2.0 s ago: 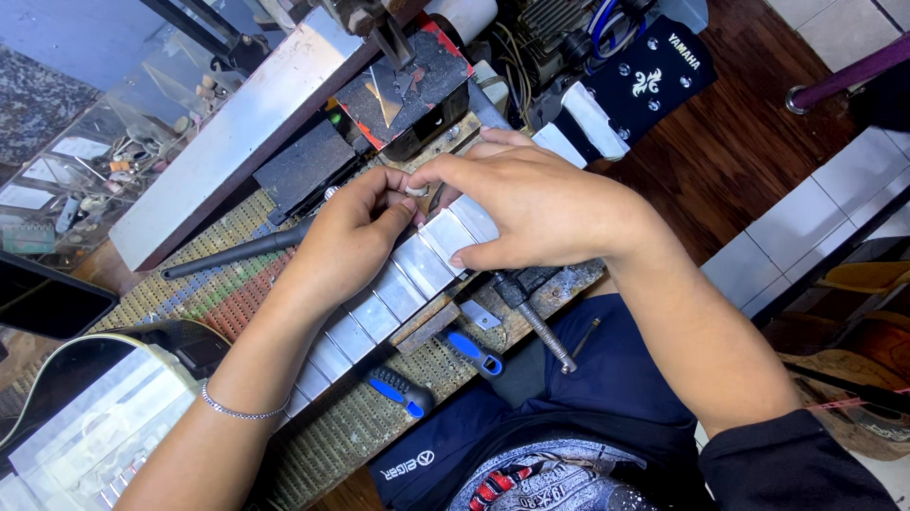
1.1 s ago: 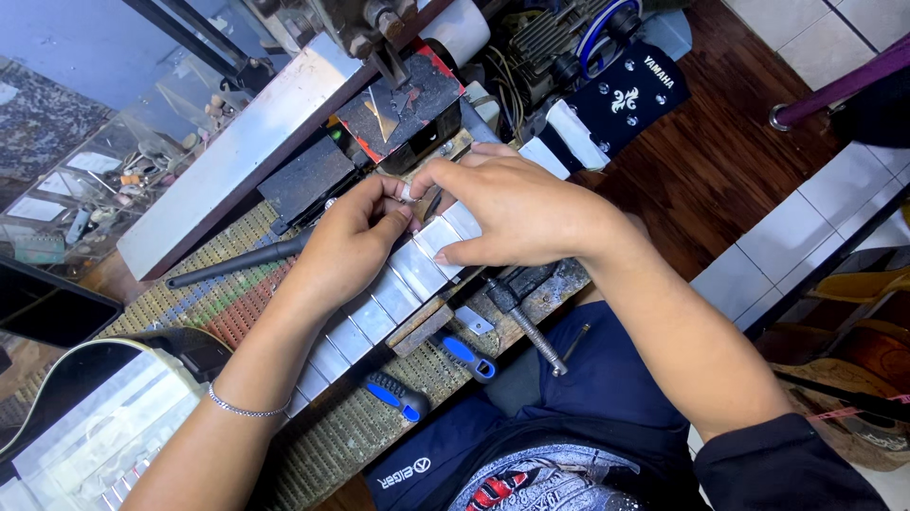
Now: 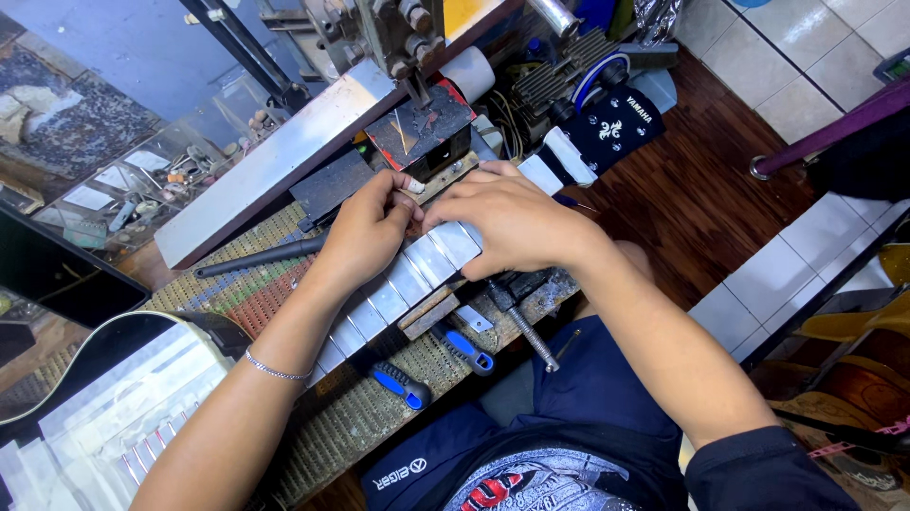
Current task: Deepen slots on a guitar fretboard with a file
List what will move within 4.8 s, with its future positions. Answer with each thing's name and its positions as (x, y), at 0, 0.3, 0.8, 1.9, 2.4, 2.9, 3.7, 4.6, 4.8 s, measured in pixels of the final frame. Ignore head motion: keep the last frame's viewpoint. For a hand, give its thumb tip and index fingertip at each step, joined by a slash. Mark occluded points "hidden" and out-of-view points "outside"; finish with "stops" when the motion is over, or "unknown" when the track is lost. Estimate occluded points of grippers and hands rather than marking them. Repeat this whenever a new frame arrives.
left hand: (408, 207)/(420, 194) (405, 202)/(416, 189) (405, 200)/(415, 188) (459, 266)/(434, 191) (462, 275)/(439, 188) (473, 278)/(438, 187) (425, 214)/(441, 191) (411, 204)/(431, 189) (397, 193)/(415, 184)
right hand: (464, 278)/(433, 227) (456, 260)/(428, 228) (433, 223)/(430, 216) (677, 229)/(666, 203) (621, 244)/(626, 235) (605, 246)/(607, 239) (605, 245)/(606, 240) (671, 249)/(668, 233) (516, 355)/(506, 349)

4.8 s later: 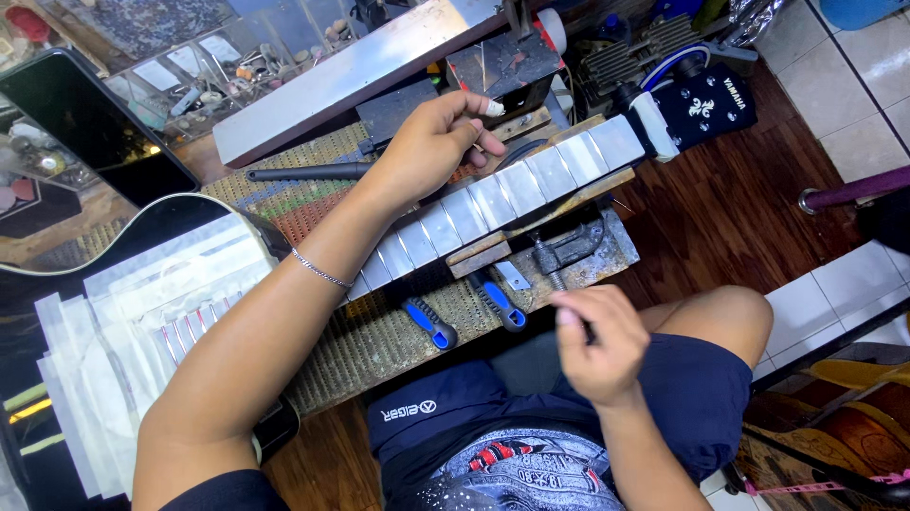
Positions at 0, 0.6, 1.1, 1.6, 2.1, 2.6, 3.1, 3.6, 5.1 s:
file with blue and black handle: (424, 318) (424, 318) (424, 318) (423, 320) (476, 367) (603, 297) (586, 320) (587, 332) (590, 311)
file with blue and black handle: (495, 297) (496, 294) (542, 341) (477, 287) (496, 294) stops
left hand: (475, 122)/(494, 117) (441, 113)/(458, 106) (430, 93)/(447, 84) (416, 91)/(432, 86) (414, 88)/(426, 81) (523, 194)/(514, 159) (492, 217)/(531, 194) (490, 216)/(531, 193) (517, 214)/(527, 187)
right hand: (565, 308)/(554, 302) (494, 314)/(476, 289) (573, 354)/(563, 341) (443, 330)/(436, 297) (535, 391)/(495, 352) (653, 333)/(631, 278) (616, 368)/(611, 303) (611, 376)/(607, 316) (626, 346)/(612, 293)

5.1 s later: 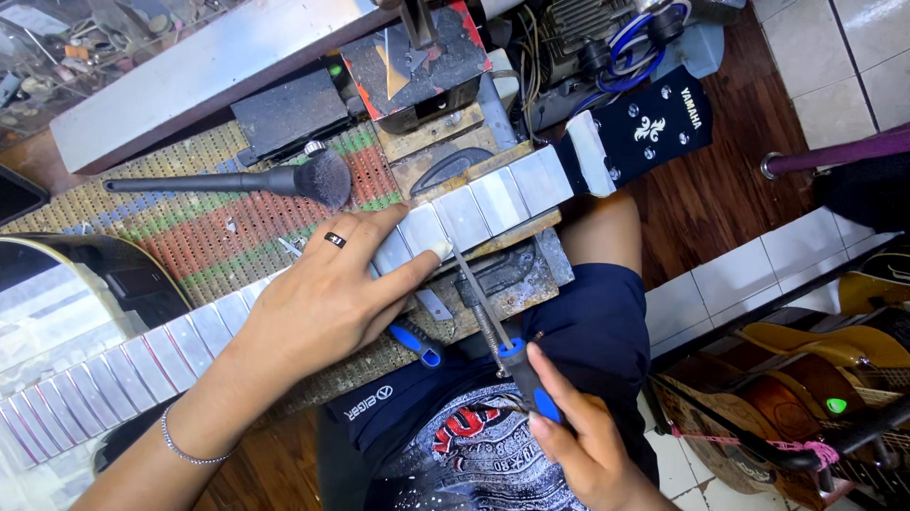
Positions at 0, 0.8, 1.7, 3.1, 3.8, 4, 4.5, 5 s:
file with blue and black handle: (512, 351) (491, 306) (492, 305) (517, 344) (494, 307) (503, 341) (504, 356) (508, 351)
left hand: (414, 282)/(424, 255) (411, 277)/(426, 249) (414, 275)/(423, 239) (419, 276)/(412, 238) (418, 277)/(411, 241) (417, 279)/(410, 242) (420, 285)/(429, 257) (419, 281)/(431, 251)
right hand: (534, 414)/(530, 346) (514, 387)/(512, 310) (512, 384)/(514, 307) (553, 403)/(533, 328) (532, 364)/(514, 296) (533, 398)/(521, 328) (516, 417)/(515, 366) (515, 406)/(514, 355)

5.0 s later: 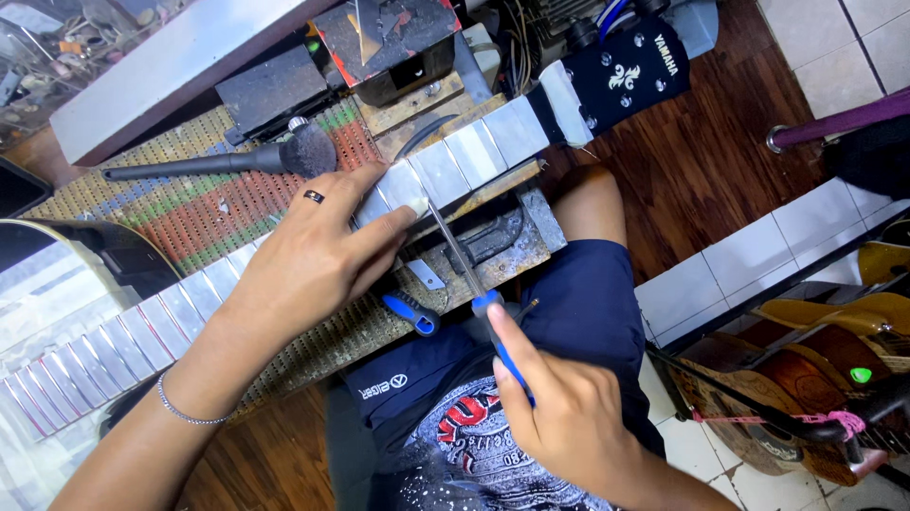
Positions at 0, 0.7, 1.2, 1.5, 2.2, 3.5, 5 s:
file with blue and black handle: (486, 301) (469, 277) (466, 269) (466, 268) (487, 304) (480, 295) (488, 302)
right hand: (499, 359)/(494, 306) (487, 344)/(479, 280) (483, 338)/(476, 274) (485, 337)/(478, 277) (500, 359)/(494, 299) (497, 357)/(490, 293) (502, 366)/(500, 314)

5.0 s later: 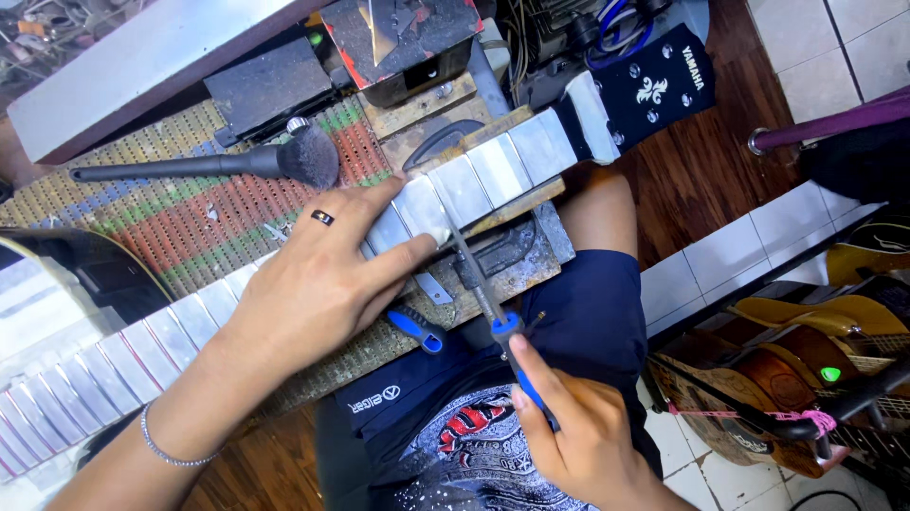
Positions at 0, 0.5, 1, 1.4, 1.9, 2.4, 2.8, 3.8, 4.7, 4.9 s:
file with blue and black handle: (506, 326) (507, 330) (516, 344) (507, 331) (512, 342) (513, 336) (506, 341) (499, 274) (486, 289) (506, 336)
left hand: (413, 268)/(422, 238) (393, 251)/(419, 225) (409, 264)/(425, 228) stops
right hand: (520, 393)/(521, 341) (519, 386)/(519, 337) (528, 396)/(527, 347) (521, 390)/(523, 338) (523, 396)/(525, 343) (527, 397)/(530, 343) (522, 400)/(524, 348) (508, 353)/(515, 292) (506, 364)/(493, 318) (519, 382)/(510, 340)

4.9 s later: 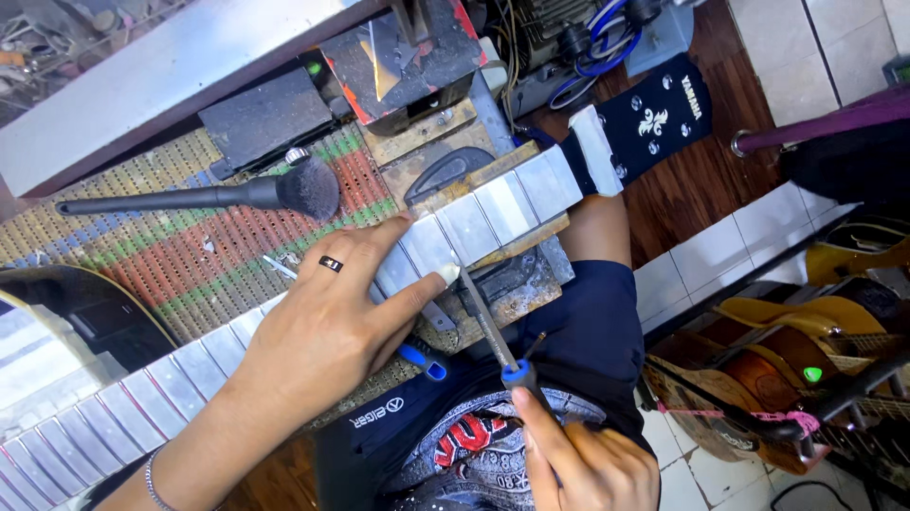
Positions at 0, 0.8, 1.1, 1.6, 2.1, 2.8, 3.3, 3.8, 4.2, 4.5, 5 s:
file with blue and black handle: (516, 372) (483, 314) (478, 308) (511, 362) (501, 337) (530, 332) (524, 366) (503, 342) (523, 366) (525, 367) (513, 335)
left hand: (421, 302)/(432, 272) (419, 299)/(426, 266) (419, 298)/(425, 266) (420, 301)/(427, 268) (420, 299)/(427, 268) (420, 303)/(426, 275) (426, 298)/(421, 251) (427, 301)/(415, 239) (429, 299)/(431, 264) (429, 308)/(444, 276) (430, 306)/(446, 273)
right hand: (530, 417)/(521, 377) (503, 385)/(487, 337) (495, 380)/(485, 329) (527, 417)/(513, 369) (520, 404)/(504, 357) (532, 402)/(547, 344) (536, 430)/(546, 368) (527, 403)/(525, 357) (544, 435)/(546, 370) (556, 445)/(542, 381) (543, 407)/(536, 339)

